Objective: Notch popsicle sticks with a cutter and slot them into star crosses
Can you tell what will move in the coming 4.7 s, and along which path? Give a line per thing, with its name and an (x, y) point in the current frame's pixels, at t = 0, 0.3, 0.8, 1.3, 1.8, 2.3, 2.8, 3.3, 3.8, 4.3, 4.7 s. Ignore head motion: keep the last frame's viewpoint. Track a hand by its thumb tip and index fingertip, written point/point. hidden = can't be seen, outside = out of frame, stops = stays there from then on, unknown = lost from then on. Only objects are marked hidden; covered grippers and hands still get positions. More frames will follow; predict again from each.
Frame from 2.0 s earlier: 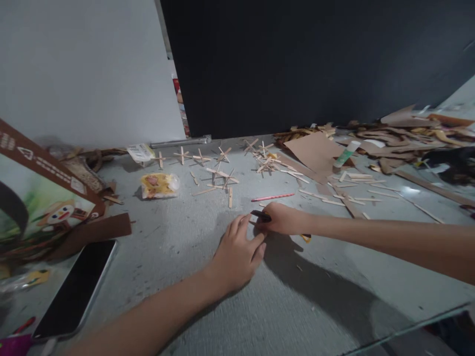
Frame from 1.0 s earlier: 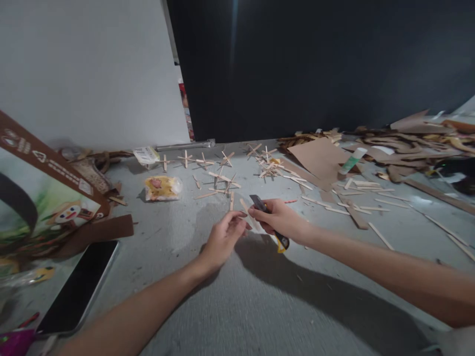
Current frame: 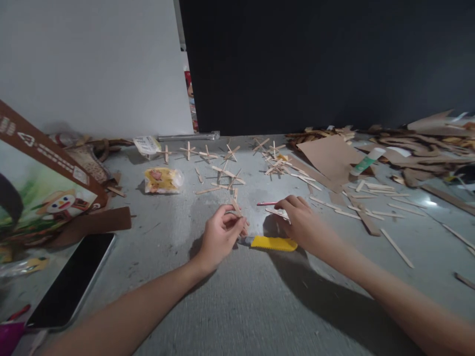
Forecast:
yellow and black utility knife: (270, 243) (270, 243) (270, 243) (270, 243) (270, 243) (270, 243) (270, 243) (270, 243) (262, 239) (259, 228) (259, 227)
notched popsicle stick: (238, 212) (240, 212) (239, 211) (244, 214) (247, 218) (245, 218) (255, 217) (262, 222) (244, 205) stops
wooden popsicle stick: (275, 213) (275, 213) (272, 208) (248, 222) (250, 226) (252, 224) (252, 214) (265, 227) (271, 207) stops
left hand: (249, 217)/(238, 215) (249, 220)/(241, 220) (249, 221)/(241, 218) (249, 228)/(247, 223) (248, 230)/(249, 228) (251, 227)/(247, 226) (258, 239)/(257, 218) (264, 228)/(262, 237) (248, 212)/(244, 217) (247, 213)/(242, 218) (245, 216)/(243, 221)
right hand: (276, 216)/(273, 214) (277, 213)/(275, 215) (278, 211)/(275, 213) (259, 227)/(255, 234) (259, 233)/(258, 246) (260, 230)/(257, 240) (262, 218)/(258, 208) (261, 215)/(266, 226) (266, 240)/(266, 242) (262, 235)/(249, 224) (263, 235)/(248, 220)

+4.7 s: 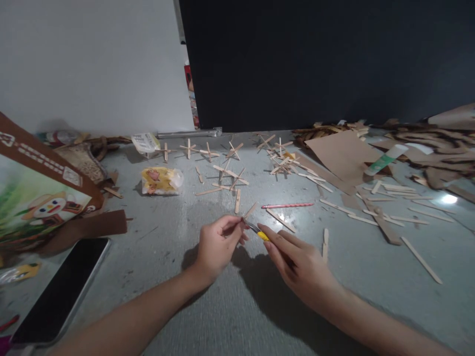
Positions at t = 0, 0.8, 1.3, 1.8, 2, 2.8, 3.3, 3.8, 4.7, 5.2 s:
yellow and black utility knife: (264, 236) (262, 234) (262, 234) (263, 236) (262, 236) (277, 230) (289, 229) (290, 225) (282, 231) (272, 236)
notched popsicle stick: (248, 213) (249, 215) (248, 217) (252, 217) (252, 217) (241, 206) (256, 220) (264, 233) (245, 229) (239, 222)
left hand: (248, 222)/(245, 227) (242, 226)/(246, 230) (241, 225)/(244, 228) (242, 228)/(247, 234) (242, 226)/(245, 232) (244, 215)/(240, 214) (260, 231)/(253, 231) (269, 246)/(263, 242) (266, 237)/(263, 239) (256, 227)/(251, 234)
right hand: (269, 245)/(252, 227) (266, 243)/(251, 230) (266, 244)/(252, 231) (266, 245)/(253, 232) (266, 244)/(253, 230) (276, 236)/(265, 222) (275, 230)/(272, 223) (271, 223)/(275, 234) (264, 230)/(271, 242) (270, 239)/(265, 238)

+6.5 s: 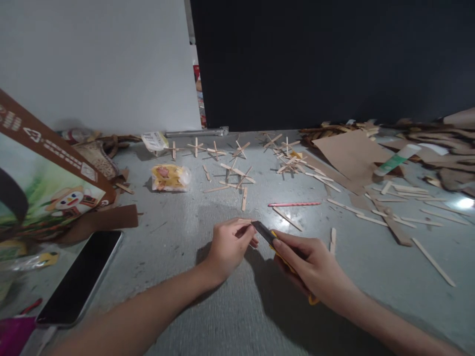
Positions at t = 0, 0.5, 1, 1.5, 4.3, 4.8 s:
yellow and black utility knife: (276, 243) (293, 230) (293, 234) (306, 226) hidden (283, 235)
notched popsicle stick: (247, 225) (253, 231) (265, 252) (275, 230) (260, 235) (262, 234)
left hand: (254, 225)/(259, 234) (262, 229)/(267, 229) (269, 246)/(277, 238) (271, 231)/(263, 246) (263, 258)/(268, 238) (265, 261)/(269, 239)
right hand: (269, 238)/(276, 262) (279, 227)/(279, 238) (274, 230)/(293, 246) (285, 220)/(299, 241) unknown

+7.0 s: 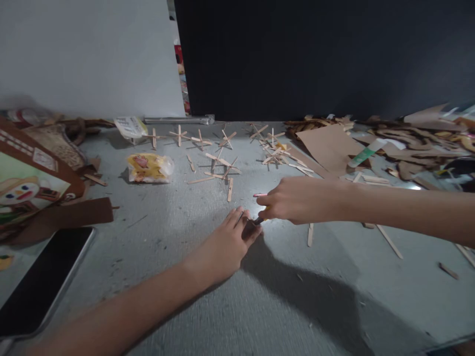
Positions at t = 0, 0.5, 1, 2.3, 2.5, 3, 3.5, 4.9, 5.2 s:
yellow and black utility knife: (260, 220) (258, 221) (262, 209) (293, 230) stops
notched popsicle stick: (254, 223) (254, 225) (253, 224) (238, 195) (236, 193) (238, 202) (218, 190) (246, 193) (246, 193)
wooden popsicle stick: (262, 204) (262, 204) (262, 204) (249, 207) (245, 212) (238, 211) (256, 199) hidden hidden
flat wooden popsicle stick: (229, 190) (229, 190) (229, 190) (229, 190) (229, 190) (229, 190) (229, 190) (249, 181) (251, 177)
left hand: (242, 246)/(259, 228) (243, 247)/(258, 228) (243, 248)/(259, 229) (232, 200)/(236, 203) (245, 210)/(240, 203) (247, 214)/(240, 200) (229, 197)/(221, 195) (250, 204)/(244, 205) (250, 205)/(243, 206)
right hand: (279, 208)/(270, 219) (268, 211)/(273, 222) (283, 203)/(269, 209) (249, 206)/(250, 216) (241, 202)/(243, 213) (235, 204)/(241, 211) (247, 184)/(249, 196) (256, 181)/(250, 184) (261, 174)/(254, 181)

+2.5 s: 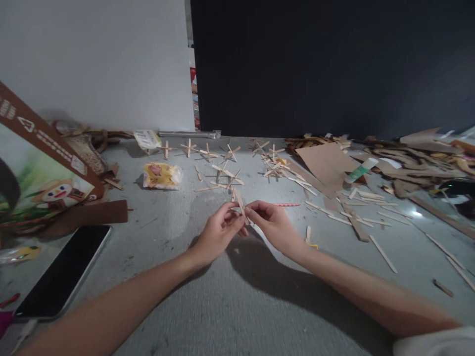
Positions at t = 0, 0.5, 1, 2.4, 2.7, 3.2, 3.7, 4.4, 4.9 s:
notched popsicle stick: (239, 201) (241, 209) (223, 197) (248, 202) (248, 201) (247, 204) (248, 205) (249, 209) (244, 217)
wooden popsicle stick: (247, 218) (240, 216) (257, 207) hidden hidden (280, 220) stops
flat wooden popsicle stick: (233, 196) (233, 196) (233, 196) (253, 191) (254, 187) (252, 191) (254, 196) (252, 200) (244, 210)
left hand: (247, 216)/(243, 210) (249, 219)/(242, 207) (233, 204)/(226, 202) (251, 212)/(246, 212) (251, 212)/(245, 213) (250, 213)/(246, 212) (252, 214)/(247, 213) (258, 216)/(241, 202) (254, 212)/(232, 207)
right hand: (244, 209)/(245, 219) (238, 210)/(243, 217) (249, 194)/(251, 204) (258, 190)/(252, 194) (262, 185)/(256, 191) (257, 190)/(252, 195) (255, 193)/(251, 199) (255, 193)/(251, 200) (247, 204)/(251, 210)

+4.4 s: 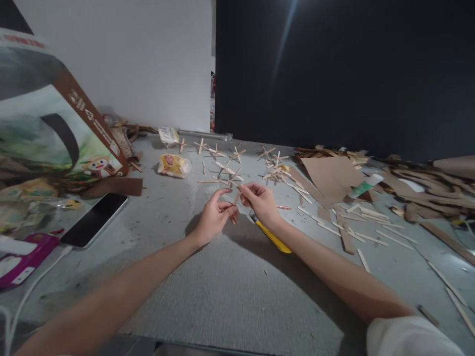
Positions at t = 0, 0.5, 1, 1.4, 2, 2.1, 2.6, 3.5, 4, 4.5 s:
notched popsicle stick: (236, 200) (230, 205) (228, 205) (227, 202) (250, 228) (252, 231) (260, 243) (239, 212) stops
wooden popsicle stick: (254, 209) (254, 209) (254, 209) (254, 209) (254, 209) (254, 209) (254, 209) (271, 211) (255, 222) (254, 220)
flat wooden popsicle stick: (237, 191) (229, 199) (231, 202) (232, 199) (253, 216) (257, 222) (266, 234) (245, 204) (242, 222) (245, 218)
left hand: (240, 205)/(232, 194) (238, 202)/(223, 197) (237, 201)/(220, 195) (235, 201)/(220, 193) (243, 222)/(244, 225) (244, 226)/(246, 231) (254, 236)/(255, 243) (247, 212)/(233, 203) (250, 219)/(239, 209) (249, 218)/(238, 208)
right hand: (240, 185)/(239, 193) (232, 193)/(238, 201) (229, 198)/(238, 205) (231, 200)/(234, 205) (261, 167)/(258, 178) (258, 171)/(255, 181) (240, 197)/(241, 201) (270, 208)/(270, 211) (254, 222)/(257, 227) (256, 221)/(258, 225)

